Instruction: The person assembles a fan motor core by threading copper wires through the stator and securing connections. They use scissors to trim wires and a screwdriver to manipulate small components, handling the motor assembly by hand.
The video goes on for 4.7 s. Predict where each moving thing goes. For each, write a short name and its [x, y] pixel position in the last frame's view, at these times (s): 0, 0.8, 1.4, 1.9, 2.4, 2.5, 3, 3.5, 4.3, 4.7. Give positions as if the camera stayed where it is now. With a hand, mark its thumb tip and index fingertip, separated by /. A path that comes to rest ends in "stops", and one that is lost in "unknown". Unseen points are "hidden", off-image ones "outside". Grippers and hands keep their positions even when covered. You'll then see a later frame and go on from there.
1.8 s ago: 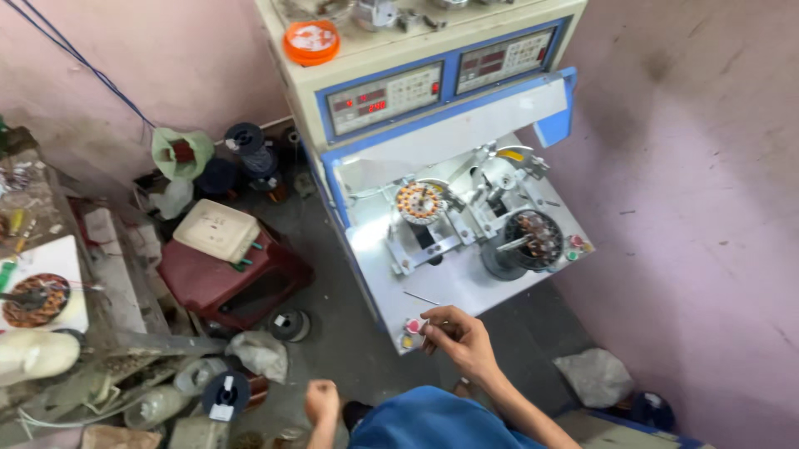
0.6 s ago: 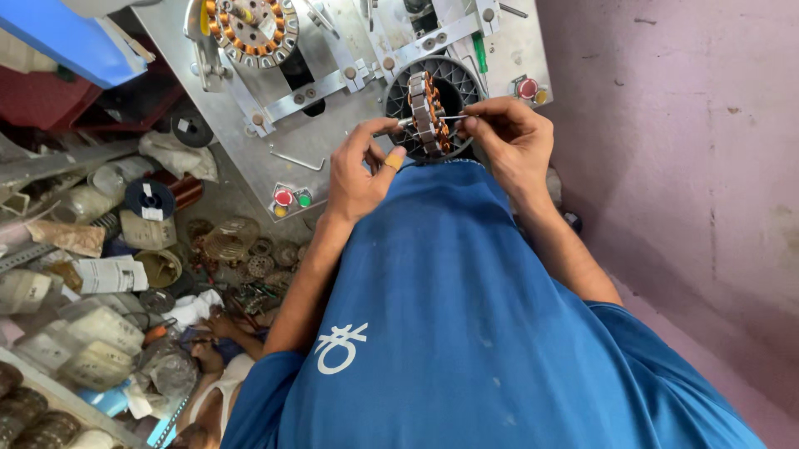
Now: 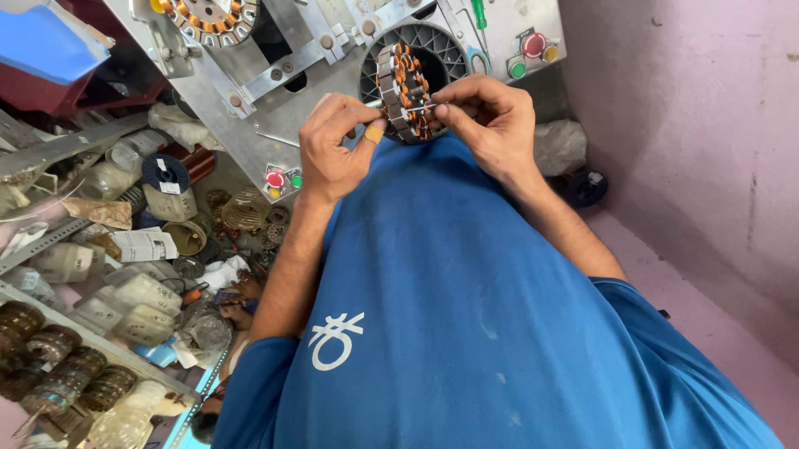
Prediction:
copper-wound stator with steel shaft: [403, 92] [403, 89] [362, 116] [309, 124] [345, 105] [340, 107] [345, 108] [372, 111] [389, 105] [386, 109]
thin metal needle tool: [424, 107] [419, 104] hidden hidden hidden hidden hidden [460, 105] hidden hidden
left hand: [379, 119]/[376, 116] [372, 114]/[370, 117] [366, 131]/[360, 134] [363, 160]/[353, 108] [384, 124]/[383, 117] [382, 124]/[381, 118] [385, 127]/[380, 121] [387, 105]/[386, 102] stops
right hand: [441, 108]/[439, 97] [435, 106]/[431, 97] [440, 106]/[444, 101] [382, 132]/[372, 130] [406, 126]/[405, 118] [400, 130]/[401, 122] [410, 123]/[409, 122] [448, 111]/[453, 99] outside [469, 127]/[514, 107]

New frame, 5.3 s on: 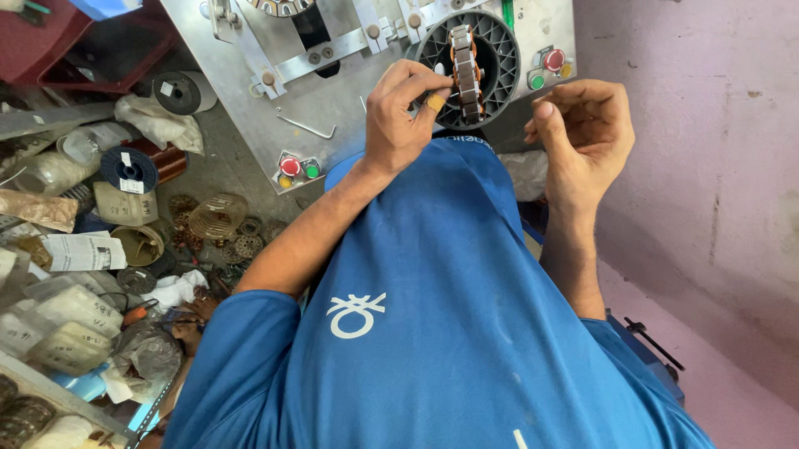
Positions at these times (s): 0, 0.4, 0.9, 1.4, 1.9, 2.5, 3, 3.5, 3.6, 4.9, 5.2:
copper-wound stator with steel shaft: [466, 75] [468, 75] [469, 77] [472, 79] [474, 88] [472, 92] [476, 81] [475, 88] [472, 87] [459, 94] [459, 94]
short white insulating sleeve: [519, 439] [519, 439] [519, 439] [519, 439] [519, 439] [519, 439] [519, 439] [535, 410] [537, 407] [439, 125] [436, 122]
left hand: [444, 91]/[444, 81] [449, 97]/[444, 68] [455, 98]/[444, 72] [451, 101]/[451, 56] [455, 110]/[468, 64] [465, 119]/[472, 65] [457, 116]/[471, 59] [449, 113]/[449, 67] [447, 112]/[449, 65] [428, 117]/[449, 107] [429, 116]/[450, 107]
right hand: [543, 101]/[565, 95] [501, 97]/[512, 84] [486, 86]/[488, 77] [604, 57]/[604, 56] [485, 96]/[489, 87] [483, 99]/[493, 94] [498, 174]/[522, 129] [619, 323]/[638, 339] [622, 314]/[638, 326] [473, 125]/[479, 118] [467, 124]/[477, 114]

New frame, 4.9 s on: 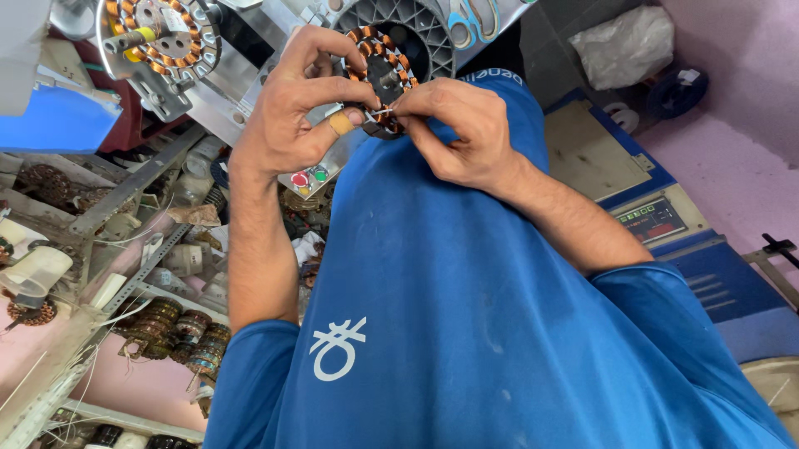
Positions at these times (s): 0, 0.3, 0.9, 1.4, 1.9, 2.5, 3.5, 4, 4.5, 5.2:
copper-wound stator with steel shaft: [375, 80] [373, 81] [370, 82] [381, 83] [306, 106] [306, 106] [351, 85] [354, 87] [356, 85] [351, 80]
left hand: [354, 120]/[369, 102] [356, 118]/[370, 101] [338, 118]/[328, 83] [355, 129]/[335, 107] [428, 138]/[423, 122] [377, 142]/[370, 133] [363, 98]/[362, 93] [361, 100]/[362, 96] [365, 101]/[364, 96] [369, 100]/[365, 93]
right hand: [406, 113]/[402, 109] [397, 116]/[394, 108] [393, 114]/[383, 103] [431, 97]/[423, 75] [463, 133]/[457, 128] [426, 117]/[422, 105] [423, 67]/[429, 65] [415, 70]/[419, 69] [417, 72]/[421, 71] [405, 74]/[402, 63]

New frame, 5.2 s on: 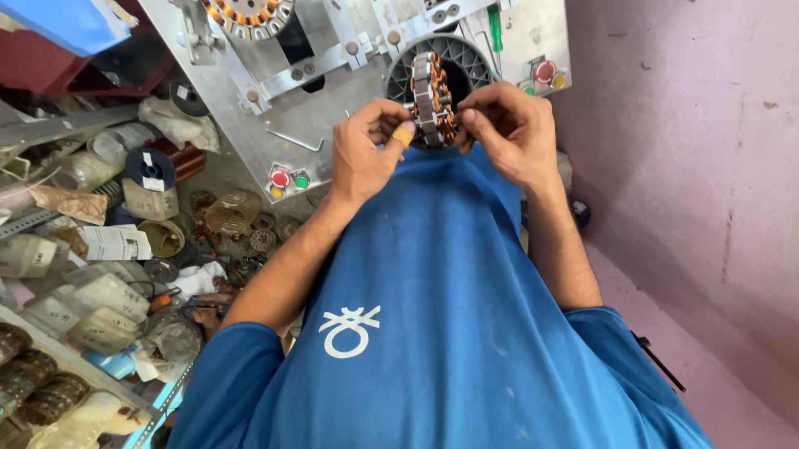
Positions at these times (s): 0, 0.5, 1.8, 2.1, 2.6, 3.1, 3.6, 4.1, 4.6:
copper-wound stator with steel shaft: [432, 100] [431, 101] [434, 101] [435, 99] [434, 95] [434, 96] [431, 94] [455, 86] [455, 86]
left hand: [411, 125]/[409, 119] [410, 125]/[410, 119] [388, 138]/[376, 105] [408, 123]/[405, 115] [406, 122]/[403, 116] [409, 123]/[408, 114] [410, 120]/[408, 109] [360, 117]/[359, 112] [358, 118]/[361, 114]
right hand: [461, 113]/[460, 105] [457, 125]/[460, 94] [457, 116]/[457, 108] [462, 120]/[461, 112] [457, 127]/[457, 111] [455, 125]/[456, 110] [460, 125]/[450, 108] [506, 113]/[528, 81] [468, 147]/[504, 92]

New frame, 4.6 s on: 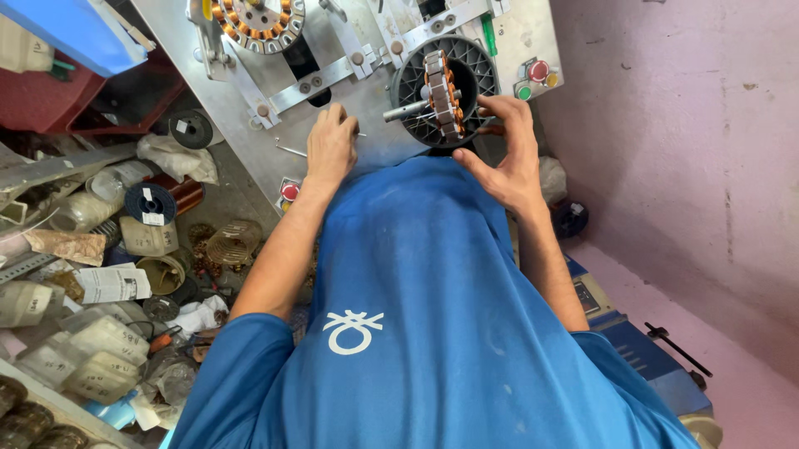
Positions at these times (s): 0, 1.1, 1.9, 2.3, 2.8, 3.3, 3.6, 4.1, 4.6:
copper-wound stator with steel shaft: [442, 97] [422, 112] [434, 111] [434, 112] [438, 107] [438, 114] [435, 113] [425, 105] [438, 99]
thin metal needle tool: hidden [479, 115] [450, 118] [466, 112] [487, 104] [473, 119] [462, 125] hidden hidden
left hand: [352, 134]/[355, 130] [451, 142]/[429, 61] [421, 146]/[407, 108] [413, 131]/[407, 121] [414, 142]/[406, 126] [412, 144]/[403, 138] [404, 147]/[396, 142] [375, 161]/[363, 157] [418, 131]/[410, 120]
right hand: [456, 151]/[485, 97] [488, 115]/[489, 110] [465, 116]/[465, 110] [452, 122]/[455, 114] [502, 104]/[512, 104] [486, 117]/[499, 121] [473, 123]/[484, 119] [404, 155]/[392, 143] [456, 130]/[464, 119]

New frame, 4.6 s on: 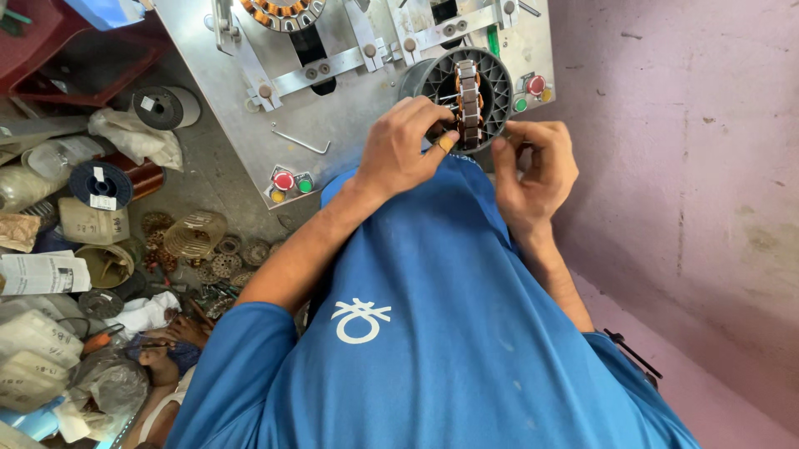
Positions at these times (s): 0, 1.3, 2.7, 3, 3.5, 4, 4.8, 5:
left hand: [452, 134]/[447, 122] [467, 119]/[462, 103] [479, 112]/[484, 108] [462, 115]/[455, 109] outside [333, 3]/outside [385, 98]/[375, 90] [421, 118]/[419, 113]
right hand: [496, 137]/[508, 127] [494, 114]/[496, 115] [508, 124]/[515, 114] [509, 114]/[516, 110] [512, 115]/[517, 111] [515, 113]/[520, 107] [509, 113]/[514, 109] [501, 112]/[506, 108]

